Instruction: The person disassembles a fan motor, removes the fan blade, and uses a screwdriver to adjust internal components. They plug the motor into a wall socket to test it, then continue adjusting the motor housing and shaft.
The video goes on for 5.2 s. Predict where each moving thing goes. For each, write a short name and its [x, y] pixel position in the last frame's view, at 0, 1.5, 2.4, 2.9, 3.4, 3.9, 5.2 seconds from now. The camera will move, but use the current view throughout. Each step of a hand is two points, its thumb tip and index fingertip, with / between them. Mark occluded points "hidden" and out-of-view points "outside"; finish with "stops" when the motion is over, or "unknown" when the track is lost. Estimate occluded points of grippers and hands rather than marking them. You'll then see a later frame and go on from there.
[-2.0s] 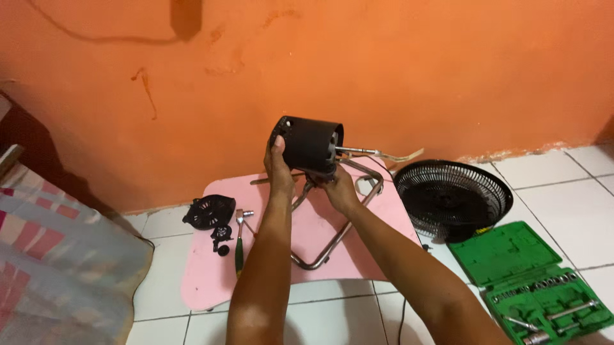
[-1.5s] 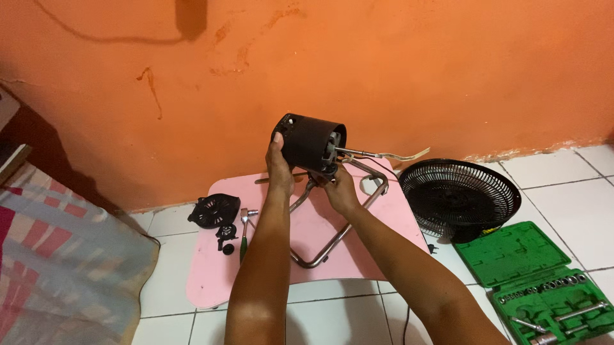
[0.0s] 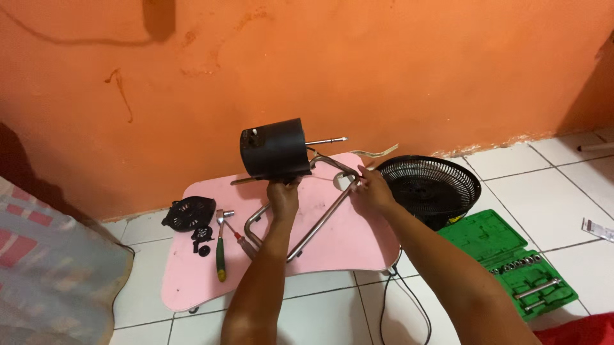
black fan motor on metal stand: [275, 153] [286, 145] [285, 146] [283, 143] stops
left hand: [300, 174]/[293, 170] [286, 167]/[244, 141] [277, 165]/[249, 132] [279, 164]/[249, 133] [276, 160]/[244, 135] [282, 167]/[247, 133] [258, 149]/[240, 139]
right hand: [355, 186]/[360, 170] [323, 155]/[314, 144] [320, 153]/[312, 140] [324, 156]/[317, 141] [328, 150]/[325, 133] [315, 159]/[306, 147] [313, 161]/[304, 141]

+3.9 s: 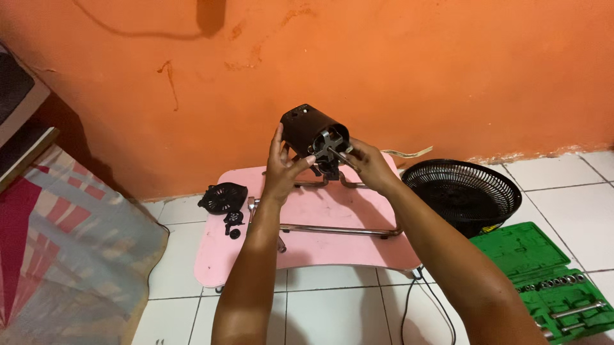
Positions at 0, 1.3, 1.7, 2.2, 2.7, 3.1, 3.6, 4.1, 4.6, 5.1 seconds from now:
left hand: [312, 159]/[282, 125] [291, 139]/[274, 130] [301, 130]/[277, 128] [302, 130]/[276, 124] [307, 131]/[272, 128] [304, 129]/[272, 133] [309, 126]/[269, 129] [306, 129]/[274, 126] [304, 128]/[273, 131] [301, 126]/[274, 128]
right hand: [345, 154]/[337, 141] [343, 155]/[335, 135] [341, 153]/[338, 144] [339, 156]/[338, 157] [339, 153]/[343, 149] [341, 152]/[340, 143] [341, 153]/[337, 146] [339, 156]/[337, 148] [341, 154]/[337, 150] [343, 162]/[338, 144]

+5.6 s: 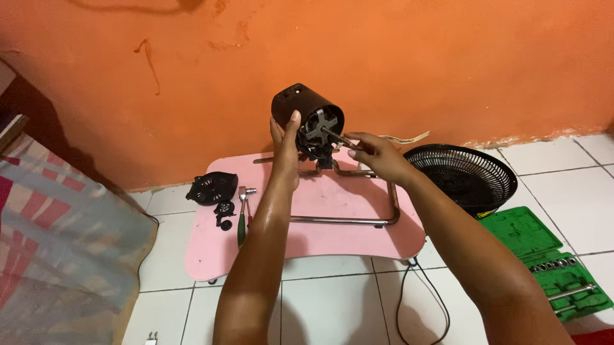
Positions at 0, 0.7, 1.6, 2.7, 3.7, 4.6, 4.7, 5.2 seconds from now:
left hand: [296, 115]/[271, 116] [299, 126]/[273, 116] [298, 130]/[271, 117] [307, 133]/[276, 102] [278, 106]/[286, 117] [279, 97]/[281, 98] [280, 98]/[282, 98] [305, 146]/[268, 111]
right hand: [351, 154]/[348, 136] [343, 140]/[340, 124] [341, 141]/[341, 122] [343, 135]/[338, 119] [286, 85]/[291, 101] [287, 85]/[294, 97] [296, 76]/[295, 105] [306, 86]/[300, 115]

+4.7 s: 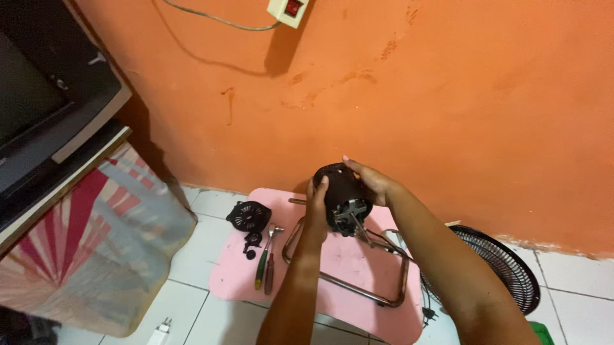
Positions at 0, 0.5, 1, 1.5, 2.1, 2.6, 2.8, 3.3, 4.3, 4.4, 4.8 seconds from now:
left hand: [323, 177]/[326, 170] [333, 219]/[311, 172] [331, 227]/[305, 176] [344, 230]/[310, 178] [340, 228]/[311, 175] [336, 223]/[306, 176] [336, 223]/[306, 176] [335, 221]/[310, 175] [324, 184]/[305, 176] [323, 182]/[305, 175] [329, 174]/[310, 171]
right hand: [343, 158]/[336, 174] [349, 166]/[338, 181] [370, 172]/[357, 172] [366, 214]/[358, 189] [368, 210]/[362, 180] [366, 206]/[362, 177] [364, 209]/[362, 179] [364, 212]/[358, 183] [336, 242]/[347, 236] [337, 238]/[348, 233] [330, 228]/[341, 221]

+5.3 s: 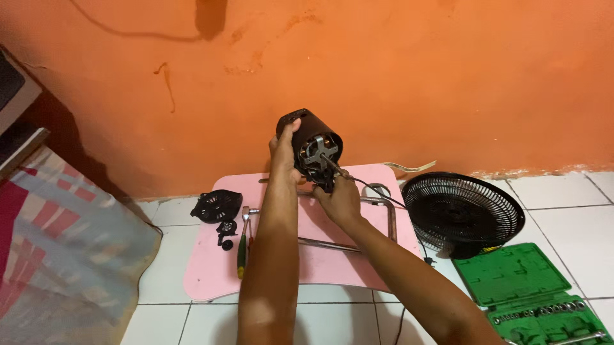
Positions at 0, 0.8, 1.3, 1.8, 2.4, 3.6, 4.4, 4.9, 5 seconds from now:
black vented motor cover: [217, 206] [217, 206] [217, 206] [217, 206] [217, 206] [222, 196] [231, 175] [251, 136] [254, 129]
red-handled screwdriver: [251, 243] hidden hidden hidden hidden [256, 243] [261, 222] [303, 120] [323, 114]
left hand: [297, 122]/[298, 124] [299, 116]/[294, 122] [284, 119]/[291, 126] [290, 128]/[279, 134] [299, 149]/[279, 134] [215, 205]/[212, 201] [217, 189]/[216, 182] [233, 152]/[234, 142] [238, 147]/[240, 135]
right hand: [316, 188]/[327, 182] [319, 190]/[331, 178] [317, 192]/[333, 179] [315, 191]/[330, 182] [349, 185]/[351, 184] [256, 247]/[254, 243] [254, 235]/[257, 231] [311, 147]/[298, 143] [333, 139]/[323, 135]

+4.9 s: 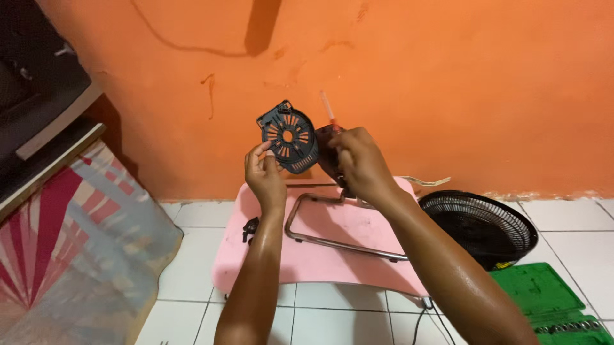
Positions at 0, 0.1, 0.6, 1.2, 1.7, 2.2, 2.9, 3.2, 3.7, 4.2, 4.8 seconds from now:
black vented motor cover: [288, 137] [294, 130] [299, 135] [301, 210] [310, 214] stops
red-handled screwdriver: [335, 126] [352, 121] [382, 130] [405, 206] [370, 227] [379, 212] [379, 212] [379, 212] [379, 212] [379, 212] hidden
black power cord with plug: [425, 307] [425, 307] [425, 307] [425, 307] [425, 307] [404, 194] [458, 235] [455, 240] [443, 260] [472, 250] [459, 89]
left hand: [268, 152]/[269, 143] [275, 146]/[277, 137] [275, 148]/[276, 139] [280, 203]/[286, 203] [303, 181]/[292, 179] [326, 142]/[308, 145] [441, 231]/[436, 217] [444, 210]/[446, 211] [434, 202]/[433, 199] [446, 210]/[443, 228] [431, 53]/[434, 70]
right hand: [343, 148]/[331, 144] [361, 142]/[352, 139] [390, 148]/[382, 142] [415, 213]/[411, 213] [373, 230]/[371, 228] [381, 192]/[382, 177] [448, 200]/[451, 211] [469, 209]/[461, 210] [429, 304]/[423, 285] [460, 211]/[461, 224] [469, 60]/[444, 77]

